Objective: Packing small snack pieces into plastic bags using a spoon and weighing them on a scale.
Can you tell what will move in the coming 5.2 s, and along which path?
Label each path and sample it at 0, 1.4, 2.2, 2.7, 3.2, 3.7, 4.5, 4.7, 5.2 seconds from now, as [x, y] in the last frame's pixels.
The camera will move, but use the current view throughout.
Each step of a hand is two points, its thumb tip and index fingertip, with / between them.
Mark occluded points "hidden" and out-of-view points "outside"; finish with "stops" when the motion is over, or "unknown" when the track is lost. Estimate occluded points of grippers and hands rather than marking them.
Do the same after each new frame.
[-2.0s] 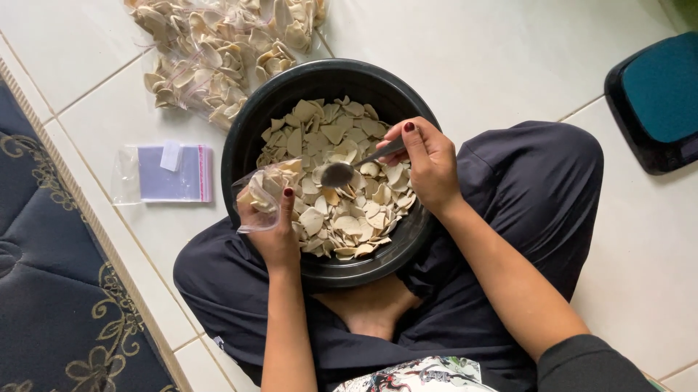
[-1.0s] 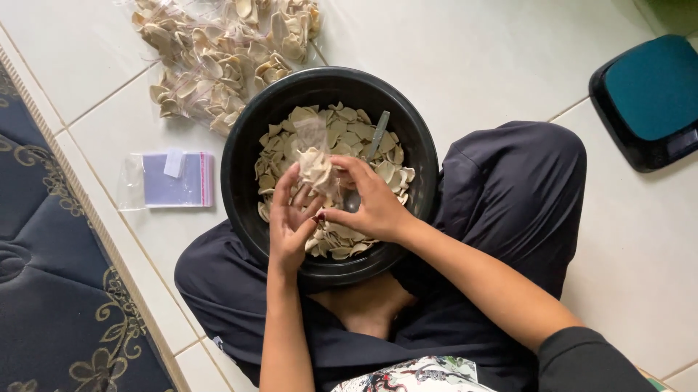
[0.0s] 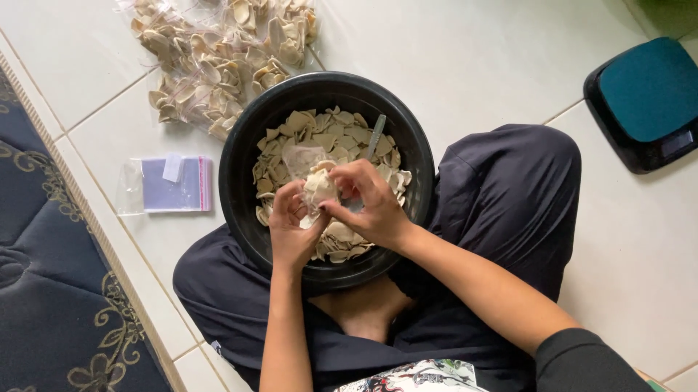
small clear bag of snack pieces: [315, 183] outside outside outside [697, 68] outside outside outside outside
left hand: [333, 208]/[302, 179] [317, 209]/[302, 180] [313, 212]/[299, 182] [315, 216]/[302, 182] stops
right hand: [321, 203]/[330, 174] outside [603, 139]/[621, 128] [601, 140]/[610, 130] outside outside outside outside [647, 135]/[670, 114]

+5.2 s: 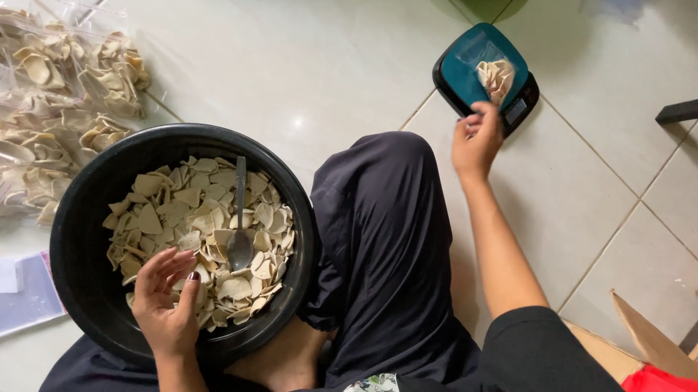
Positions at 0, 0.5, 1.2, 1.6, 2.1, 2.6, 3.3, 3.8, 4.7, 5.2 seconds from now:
metal spoon: [240, 213] [240, 213] [240, 213] [240, 213] [240, 213] [240, 213] [249, 227] [261, 230] [230, 234] [131, 231]
small clear bag of snack pieces: [492, 75] [492, 75] [492, 75] [485, 73] [367, 61] [164, 270] [140, 269] [144, 267] [151, 258] [160, 253]
left hand: [197, 282]/[172, 252] [199, 282]/[179, 251] [201, 284]/[180, 254] [205, 280]/[185, 253] [202, 280]/[182, 253] [228, 274]/[167, 241] [182, 269]/[128, 265] [179, 269]/[132, 260] [179, 264]/[133, 253] [184, 270]/[142, 250]
right hand: [465, 125]/[472, 106] [435, 151]/[442, 139] [443, 142]/[449, 128] [497, 85]/[491, 64] [399, 69]/[390, 67] [182, 279]/[167, 279] [254, 209]/[254, 209] [260, 224]/[261, 227] [247, 228]/[233, 228] [162, 226]/[138, 230]

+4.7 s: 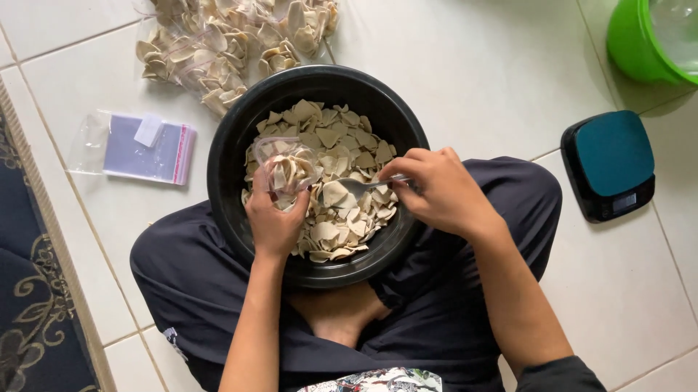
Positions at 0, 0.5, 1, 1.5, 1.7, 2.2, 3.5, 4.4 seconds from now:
metal spoon: [373, 185] [327, 141] [369, 185] stops
small clear bag of snack pieces: [287, 172] [298, 171] [291, 168] [293, 168] [307, 166] [608, 67] [627, 146] [625, 141]
left hand: [307, 189]/[279, 160] [311, 196]/[289, 161] [308, 188]/[284, 158] [317, 191]/[287, 159] [314, 195]/[282, 155] [309, 191]/[286, 157] [302, 200]/[287, 160] [301, 199]/[294, 164]
right hand: [395, 187]/[382, 182] [362, 149]/[350, 143] [372, 202]/[373, 188] [311, 181]/[318, 174] [339, 166]/[339, 163] [667, 91]/[661, 91] [619, 182]/[615, 184] [596, 171]/[612, 165]

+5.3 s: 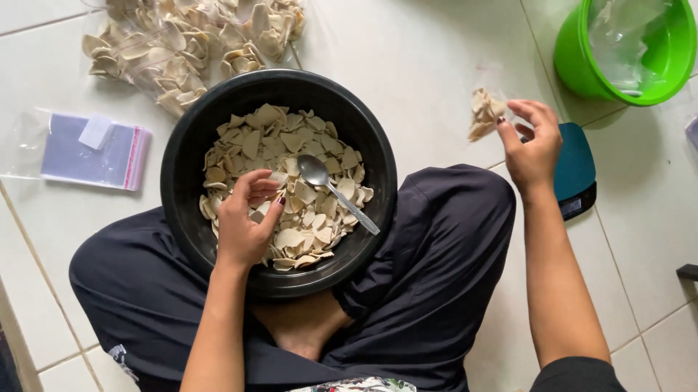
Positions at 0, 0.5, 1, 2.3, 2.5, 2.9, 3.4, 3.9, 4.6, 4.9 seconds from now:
small clear bag of snack pieces: [487, 110] [266, 179] [260, 171] [171, 104] [178, 96] [171, 78] stops
small clear plastic bag: hidden hidden hidden hidden hidden hidden hidden [95, 159] [90, 151] [79, 134]
black basin of snack pieces: [279, 184] [279, 184] [287, 183] [292, 191] [290, 192] [293, 197] [293, 196] stops
left hand: [285, 200]/[271, 174] [303, 213]/[258, 163] [289, 197]/[250, 158] [189, 126]/[166, 94] [195, 120]/[168, 87] [196, 109]/[147, 78] [189, 116]/[154, 107] [137, 178]/[130, 173] [139, 163]/[125, 159] [86, 143]/[70, 148]
right hand: [499, 121]/[509, 104] [286, 228]/[272, 190] [353, 133]/[374, 116] [359, 131]/[376, 128] [359, 130]/[375, 127] [357, 131]/[376, 127] [356, 133]/[375, 129] [359, 134]/[376, 130] [362, 136]/[378, 131] [363, 137]/[380, 127]

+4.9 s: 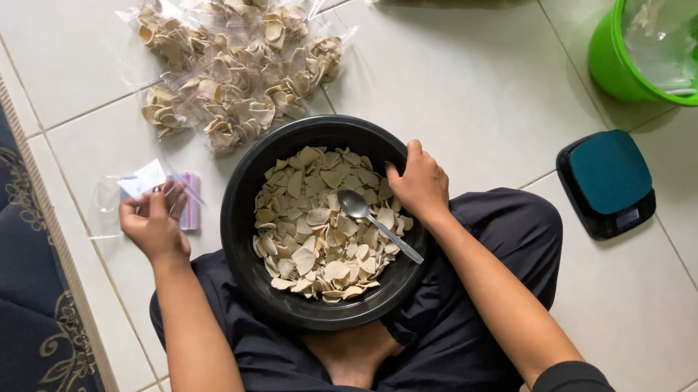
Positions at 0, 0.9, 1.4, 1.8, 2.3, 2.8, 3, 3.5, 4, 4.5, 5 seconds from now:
small clear plastic bag: [150, 185] [323, 201] [315, 185] [320, 184] [322, 186] [327, 201] [326, 203] [336, 207] [334, 224] [337, 206] [340, 201]
black basin of snack pieces: [326, 222] [337, 231] stops
left hand: [156, 193]/[144, 198] [307, 215]/[298, 211] [288, 206]/[287, 206] [298, 215]/[292, 205] [307, 215]/[290, 197] [315, 219]/[300, 222] [323, 227]/[309, 229] [296, 215]/[314, 211] [311, 215]/[312, 193] [319, 220]/[310, 204] [310, 209]/[308, 201]
right hand: [394, 167]/[410, 155] [349, 205]/[354, 170] [354, 193]/[351, 181] [357, 186]/[365, 173] [353, 187]/[356, 174] [320, 244]/[338, 218] [320, 250]/[338, 230] [359, 212]/[357, 213] [356, 220]/[356, 227] [366, 194]/[369, 188] [367, 204]/[375, 166]

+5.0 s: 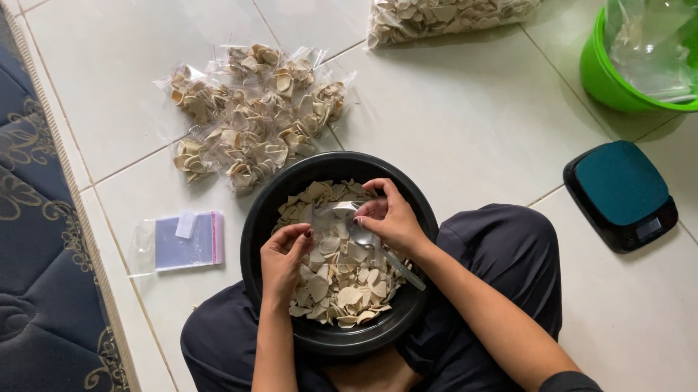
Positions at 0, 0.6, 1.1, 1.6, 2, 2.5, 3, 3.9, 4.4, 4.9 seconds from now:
metal spoon: [386, 254] [386, 254] [386, 254] [386, 254] [381, 234] [381, 222] [379, 249] [387, 246] [402, 215] [379, 233]
small clear plastic bag: [336, 223] [330, 222] [329, 229] [321, 229] [315, 226] [314, 223] [321, 223] [316, 226] [332, 239] [345, 241]
left hand: [309, 232]/[307, 226] [319, 239]/[311, 222] [312, 237]/[310, 233] [296, 236]/[295, 235] [286, 235]/[284, 232] [290, 244]/[292, 230] [299, 240]/[295, 232] [294, 240]/[290, 236] [311, 247]/[308, 240] [318, 248]/[318, 243]
right hand: [359, 223]/[364, 188] [347, 224]/[350, 206] [346, 226]/[347, 208] [355, 219]/[361, 207] [388, 244]/[381, 230] [388, 220]/[383, 218] [384, 251]/[386, 256] [391, 253]/[389, 249] [404, 221]/[411, 221] [380, 235]/[376, 234]

